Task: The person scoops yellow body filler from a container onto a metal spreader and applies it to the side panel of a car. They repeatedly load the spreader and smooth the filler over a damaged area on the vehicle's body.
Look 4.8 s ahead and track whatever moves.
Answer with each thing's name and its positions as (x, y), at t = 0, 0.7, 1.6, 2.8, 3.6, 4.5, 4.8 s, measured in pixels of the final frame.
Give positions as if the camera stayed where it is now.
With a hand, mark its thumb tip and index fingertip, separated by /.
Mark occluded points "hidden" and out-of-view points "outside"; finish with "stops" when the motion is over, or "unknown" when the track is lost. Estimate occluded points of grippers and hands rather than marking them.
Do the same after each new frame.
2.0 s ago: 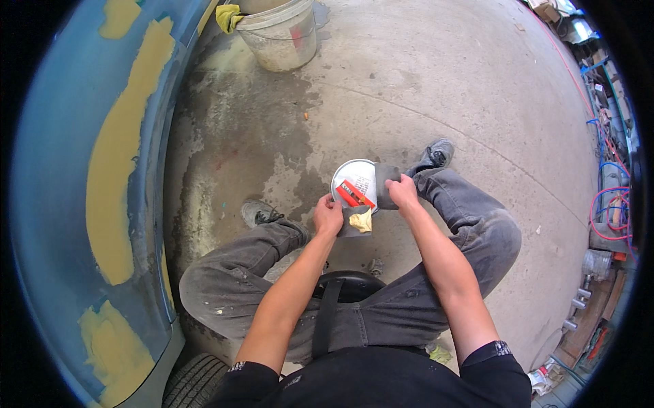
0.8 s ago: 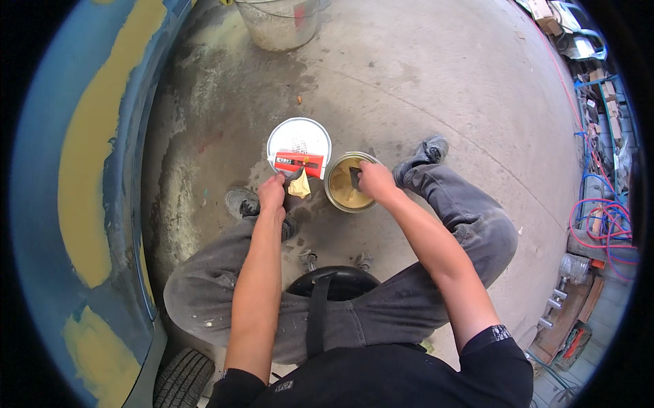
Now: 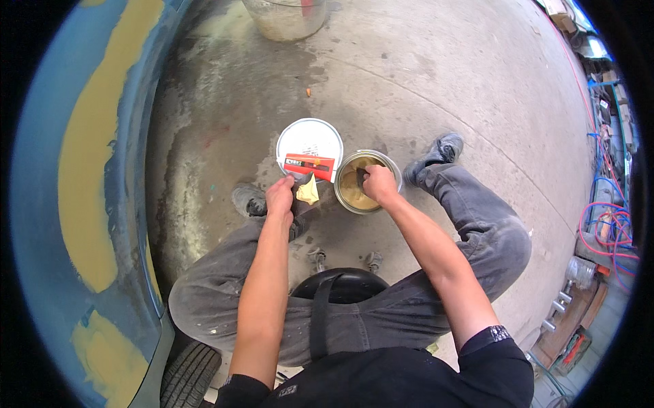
narrow metal spreader: (304, 195) (306, 198) (346, 212) (305, 232) (274, 268) (287, 214) (295, 226)
wide metal spreader: (361, 180) (356, 184) (446, 159) (421, 261) (362, 235) (414, 222) (408, 248)
white round can lid: (310, 149) (312, 150) (360, 180) (350, 349) stops
red hardener tube: (309, 166) (311, 167) (354, 192) (350, 309) stops
left hand: (290, 175)/(295, 175) (293, 175)/(298, 176) (332, 193)/(330, 195) (268, 231)/(282, 190) (231, 277)/(251, 222) (255, 234)/(257, 186) (263, 247)/(263, 198)
right hand: (367, 177)/(367, 176) (362, 177)/(363, 175) (458, 155)/(455, 144) (514, 256)/(509, 277) (409, 252)/(371, 256) (396, 252)/(393, 188) (386, 254)/(367, 220)

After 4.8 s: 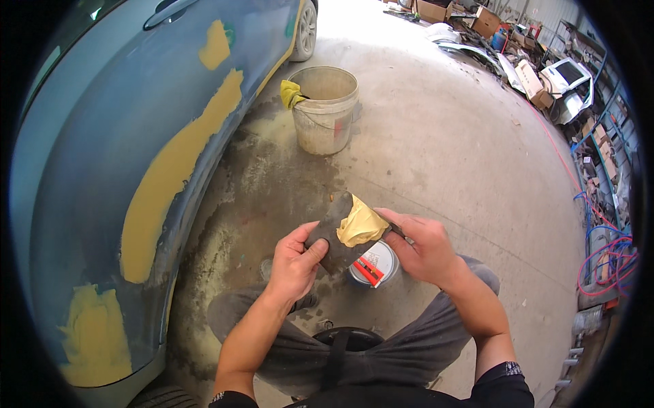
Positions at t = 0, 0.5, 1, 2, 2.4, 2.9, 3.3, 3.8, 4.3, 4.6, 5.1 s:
narrow metal spreader: (342, 234) (340, 227) (341, 226) (361, 245) (340, 227) (349, 235) (361, 243) (325, 221) (320, 220) (327, 221) (331, 224)
wide metal spreader: (394, 228) (390, 219) (400, 206) (404, 269) (392, 213) (411, 201) (346, 198) (300, 205) (294, 203) (300, 203) (305, 203)
red hardener tube: (367, 270) (367, 270) (367, 270) (367, 270) (367, 270) (367, 270) (367, 270) (358, 264) (367, 252) (360, 260) (366, 260)
left hand: (324, 242)/(328, 219) (323, 236)/(328, 216) (321, 235)/(325, 215) (341, 251)/(351, 231) (317, 232)/(320, 213) (331, 246)/(344, 242) (333, 245)/(346, 249) (299, 227)/(313, 229) (299, 225)/(314, 227) (306, 227)/(320, 231) (312, 230)/(324, 233)
right hand: (386, 237)/(378, 212) (396, 233)/(386, 209) (412, 212)/(398, 197) (377, 231)/(367, 222) (402, 209)/(397, 207) (433, 191)/(423, 186) (378, 199)/(363, 201) (355, 270)/(363, 260) (367, 232)/(358, 230) (354, 247)/(349, 242) (357, 244)/(357, 246)

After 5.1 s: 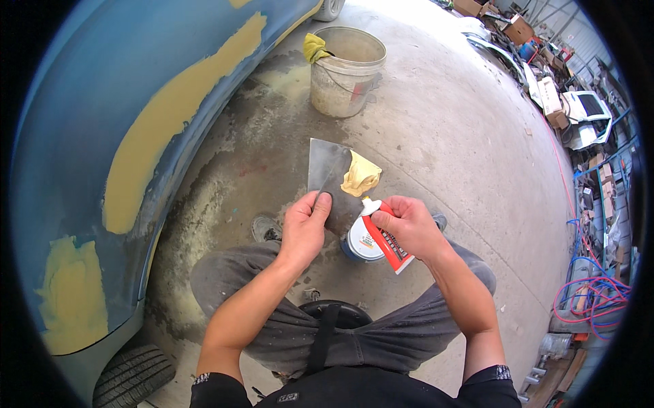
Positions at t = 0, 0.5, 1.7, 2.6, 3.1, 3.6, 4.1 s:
narrow metal spreader: (348, 191) (351, 193) (355, 195) (351, 178) (325, 163) (289, 154) (168, 245)
wide metal spreader: (323, 162) (327, 164) (330, 166) (320, 145) (287, 134) (242, 132) (138, 247)
red hardener tube: (386, 237) (389, 237) (392, 239) (392, 224) (382, 240) hidden hidden
left hand: (326, 194)/(338, 198) (330, 195)/(342, 201) (332, 195)/(346, 201) (320, 180)/(332, 190) (294, 170)/(312, 170) (259, 163)/(283, 164) (156, 260)/(172, 252)
right hand: (373, 217)/(371, 218) (375, 215)/(375, 219) (377, 216)/(375, 220) (383, 213)/(385, 207) (376, 225)/(385, 217) (363, 244)/(360, 221) (254, 277)/(249, 258)

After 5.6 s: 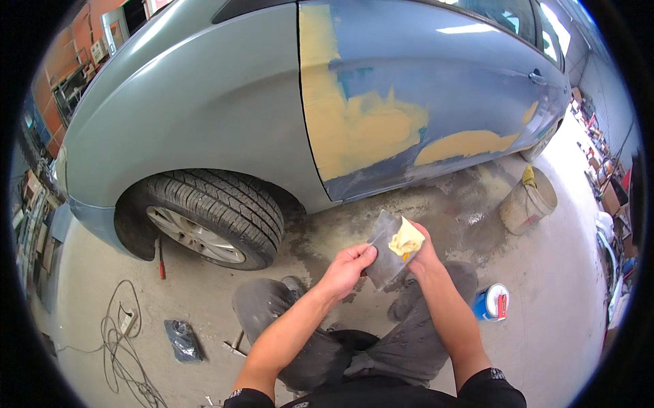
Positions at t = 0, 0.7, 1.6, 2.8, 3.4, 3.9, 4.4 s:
narrow metal spreader: (394, 252) (327, 191) (305, 192) (312, 200) (330, 206) (313, 204) (324, 205)
wide metal spreader: (384, 225) (406, 202) (342, 220) (369, 186) (346, 198) (374, 184) (360, 192)
left hand: (372, 248)/(383, 252) (292, 182)/(317, 177) (282, 207)/(297, 197) (286, 215)/(298, 201) (308, 213)/(315, 205) (285, 214)/(298, 203) (304, 211)/(313, 204)
right hand: (400, 221)/(393, 218) (419, 189)/(412, 181) (352, 212)/(346, 197) (385, 180)/(375, 164) (358, 213)/(351, 195) (390, 180)/(380, 164) (371, 210)/(365, 192)

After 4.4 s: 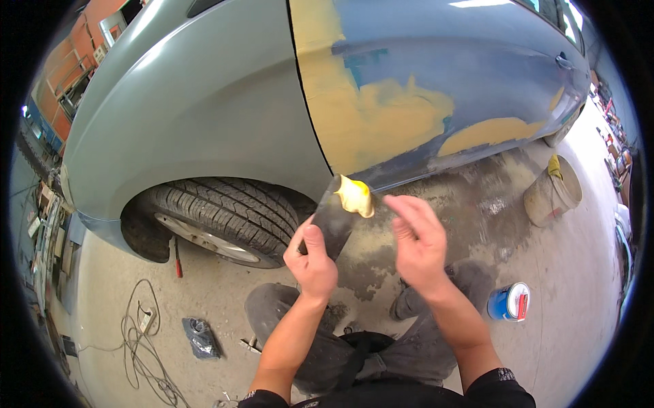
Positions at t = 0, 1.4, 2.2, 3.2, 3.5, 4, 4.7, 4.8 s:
wide metal spreader: (376, 201) (337, 244) (351, 218) (360, 214) (343, 245) (371, 207) (402, 186) (393, 196)
left hand: (311, 226)/(323, 214) (307, 236)/(314, 217) (326, 237)/(331, 219) (332, 240)/(332, 221) (301, 234)/(310, 216) (290, 221)/(315, 218) (297, 229)/(322, 225) (298, 225)/(323, 229)
right hand: (389, 222)/(383, 202) (359, 251)/(348, 236) (364, 243)/(358, 221) (372, 230)/(366, 211) (359, 238)/(350, 221) (386, 216)/(376, 200) (429, 178)/(415, 158) (403, 198)/(390, 177)

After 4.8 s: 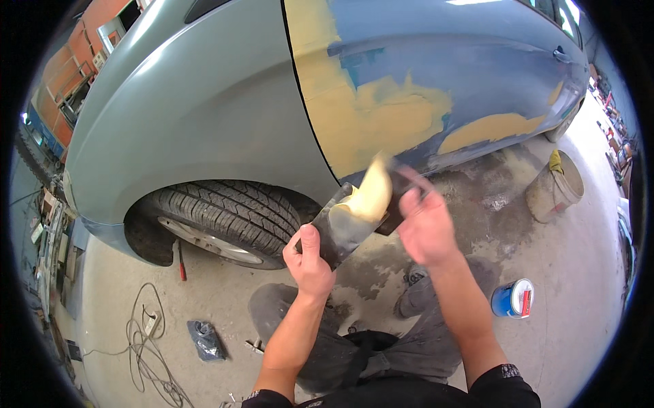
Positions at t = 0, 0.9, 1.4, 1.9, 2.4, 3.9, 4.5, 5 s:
narrow metal spreader: (344, 224) (340, 222) (343, 222) (320, 218) (326, 213) (320, 223) (344, 223) (334, 222)
wide metal spreader: (392, 195) (407, 171) (384, 205) (377, 209) (376, 189) (383, 204) (362, 213) (406, 171)
left hand: (299, 225)/(324, 229) (295, 229)/(320, 231) (319, 236)/(326, 222) (293, 237)/(307, 219) (295, 223)/(316, 216) (285, 240)/(305, 225) (318, 239)/(327, 221) (290, 230)/(314, 227)
right hand: (402, 196)/(388, 176) (431, 170)/(412, 150) (388, 207)/(381, 190) (394, 196)/(384, 181) (391, 212)/(382, 195) (401, 198)/(389, 180) (376, 229)/(369, 210) (428, 175)/(410, 153)

